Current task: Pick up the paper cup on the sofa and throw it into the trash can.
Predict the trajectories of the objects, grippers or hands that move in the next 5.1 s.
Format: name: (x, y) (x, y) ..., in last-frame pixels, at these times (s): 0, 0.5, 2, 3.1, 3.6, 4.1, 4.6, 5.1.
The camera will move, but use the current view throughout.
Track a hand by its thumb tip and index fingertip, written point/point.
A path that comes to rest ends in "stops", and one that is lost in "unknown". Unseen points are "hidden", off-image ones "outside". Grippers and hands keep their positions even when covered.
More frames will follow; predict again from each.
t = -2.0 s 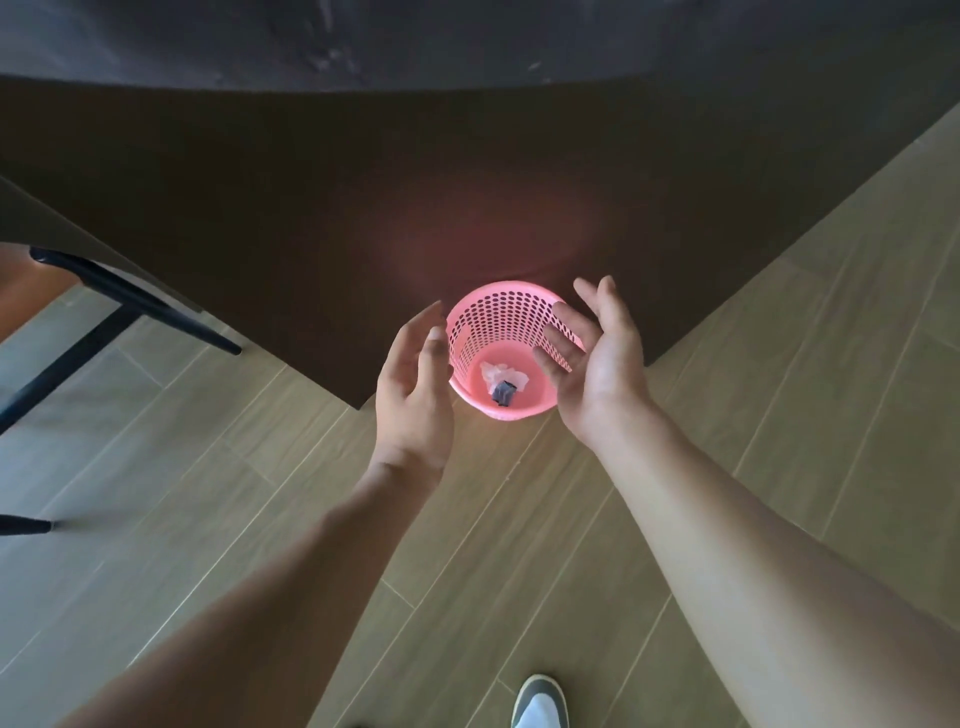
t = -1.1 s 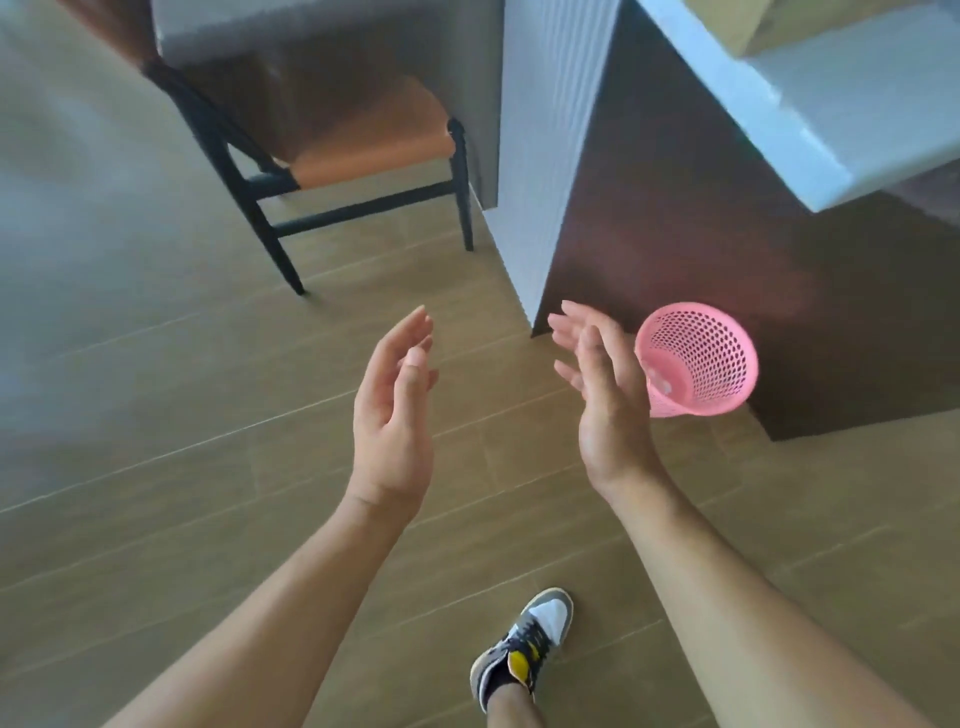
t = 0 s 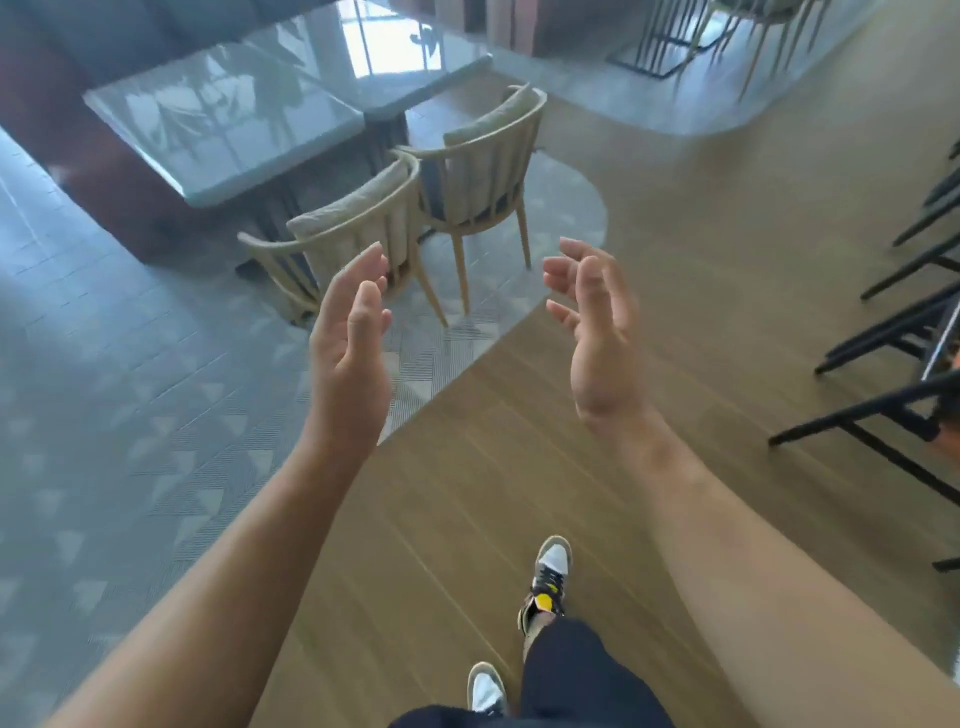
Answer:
left hand: (366, 283)/(387, 246) (117, 143)/(121, 115) outside outside outside outside outside (31, 65)/(36, 65)
right hand: (585, 254)/(553, 245) (300, 79)/(281, 85) outside outside outside outside (22, 25)/(29, 23) (70, 96)/(84, 90)

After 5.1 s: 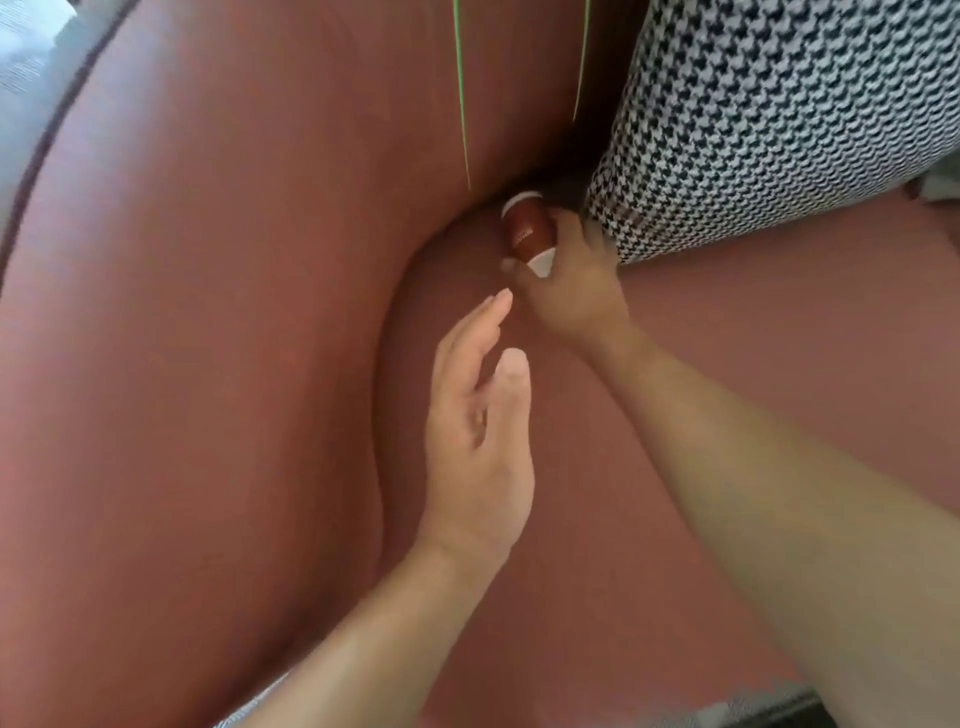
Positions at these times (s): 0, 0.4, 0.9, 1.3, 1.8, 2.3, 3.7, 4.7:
red paper cup: (530, 233) (518, 240) (752, 313) hidden hidden hidden hidden hidden
left hand: (510, 353)/(513, 290) (508, 353)/(513, 298) (767, 380)/(703, 253) unknown
right hand: (502, 262)/(548, 219) (507, 271)/(547, 217) (818, 321)/(839, 241) unknown

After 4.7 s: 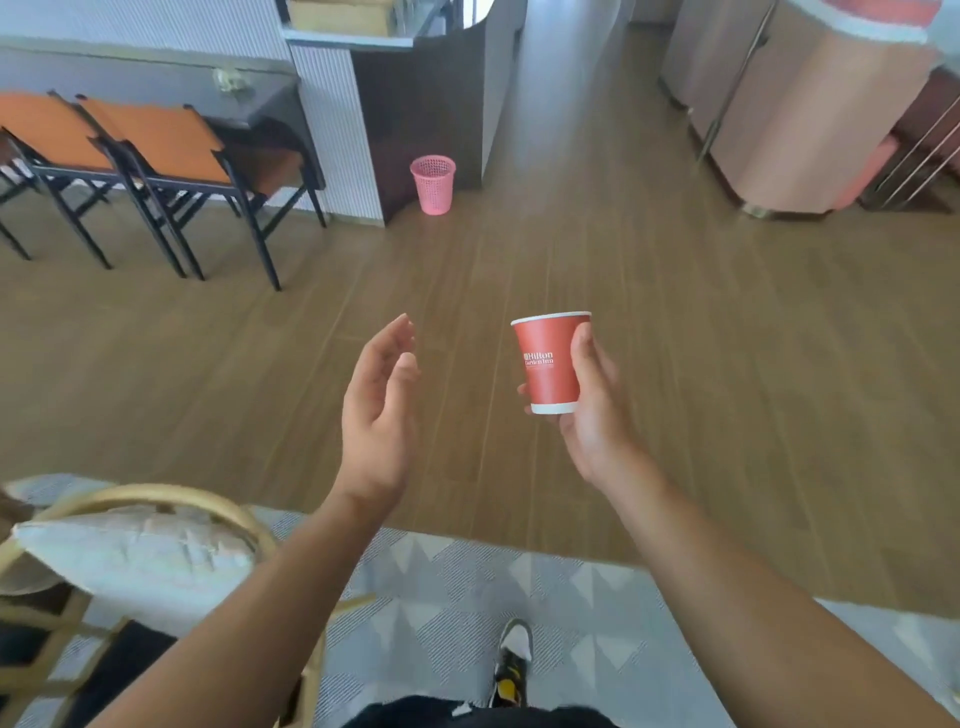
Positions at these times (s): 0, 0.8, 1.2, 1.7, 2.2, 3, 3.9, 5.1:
red paper cup: (552, 363) (544, 192) (520, 143) (510, 96) (484, 68) (463, 92) (458, 170) (443, 170)
left hand: (403, 350)/(409, 315) (464, 126)/(465, 116) (454, 72)/(457, 67) (466, 28)/(465, 28) (436, 3)/(435, 2) (425, 15)/(424, 14) (432, 97)/(432, 92) (430, 93)/(430, 88)
right hand: (574, 324)/(540, 339) (553, 112)/(530, 140) (524, 62)/(506, 91) (517, 16)/(503, 45) outside/(472, 22) (458, 28)/(454, 42) (457, 123)/(454, 133) (453, 103)/(451, 113)

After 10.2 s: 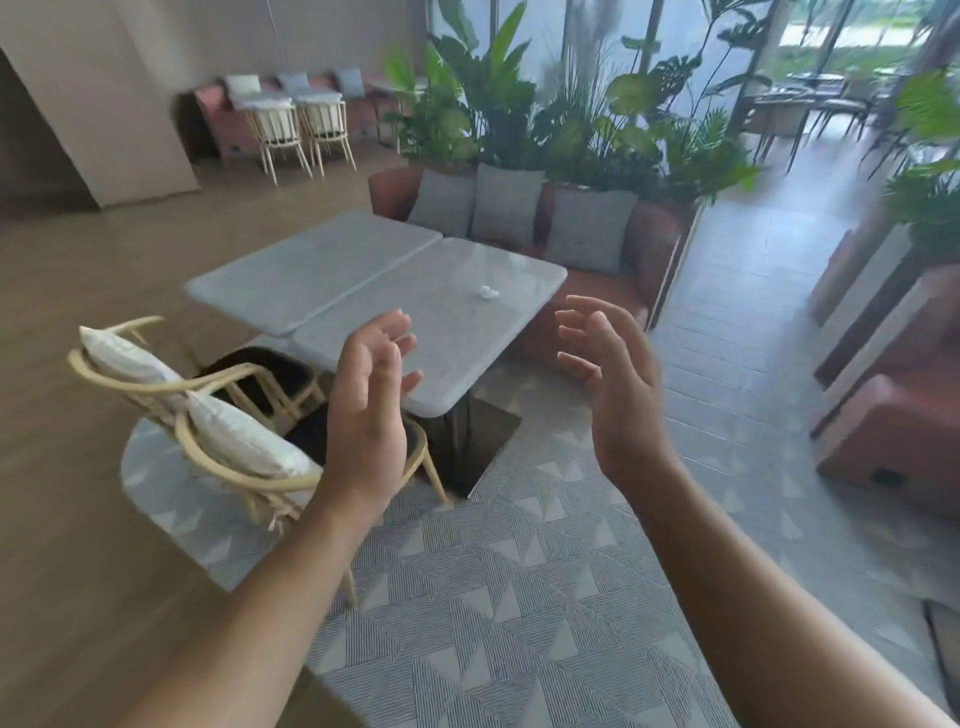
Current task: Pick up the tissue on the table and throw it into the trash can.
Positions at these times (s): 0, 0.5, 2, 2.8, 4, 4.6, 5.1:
crumpled white tissue: (487, 293) (487, 293) (487, 293) (443, 261) (513, 339) (573, 648) outside
left hand: (389, 341)/(407, 314) (489, 218)/(496, 209) (460, 207)/(455, 208) (437, 208)/(426, 213) (590, 324)/(561, 345) (788, 642)/outside unknown
right hand: (593, 317)/(568, 305) (598, 215)/(582, 213) (491, 277)/(481, 271) (445, 264)/(442, 262) (506, 342)/(510, 342) (573, 653)/(590, 704) outside

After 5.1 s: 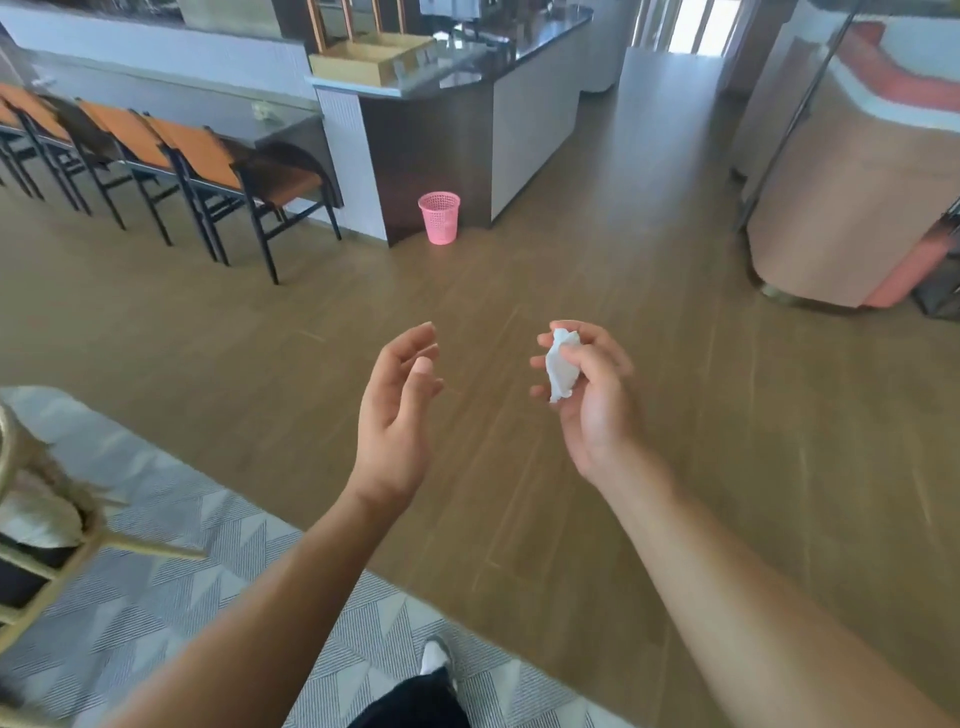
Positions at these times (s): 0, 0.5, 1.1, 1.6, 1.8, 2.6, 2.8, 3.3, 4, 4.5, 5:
crumpled white tissue: (561, 365) (499, 213) (513, 140) (512, 89) (495, 81) (462, 67) (463, 64) (468, 76) (458, 146) (454, 166) (441, 153)
left hand: (421, 358)/(432, 331) (407, 194)/(417, 184) (450, 113)/(456, 110) (464, 66)/(466, 67) (452, 60)/(454, 59) (427, 38)/(429, 37) (434, 37)/(435, 37) (442, 48)/(442, 48) (433, 127)/(434, 128) (425, 142)/(427, 139) (426, 139)/(428, 136)
right hand: (563, 356)/(549, 334) (497, 197)/(494, 189) (512, 127)/(510, 122) (510, 77)/(511, 72) (492, 69)/(493, 67) (460, 59)/(461, 53) (461, 57)/(462, 51) (467, 68)/(467, 67) (458, 141)/(457, 139) (451, 161)/(451, 161) (448, 142)/(444, 149)

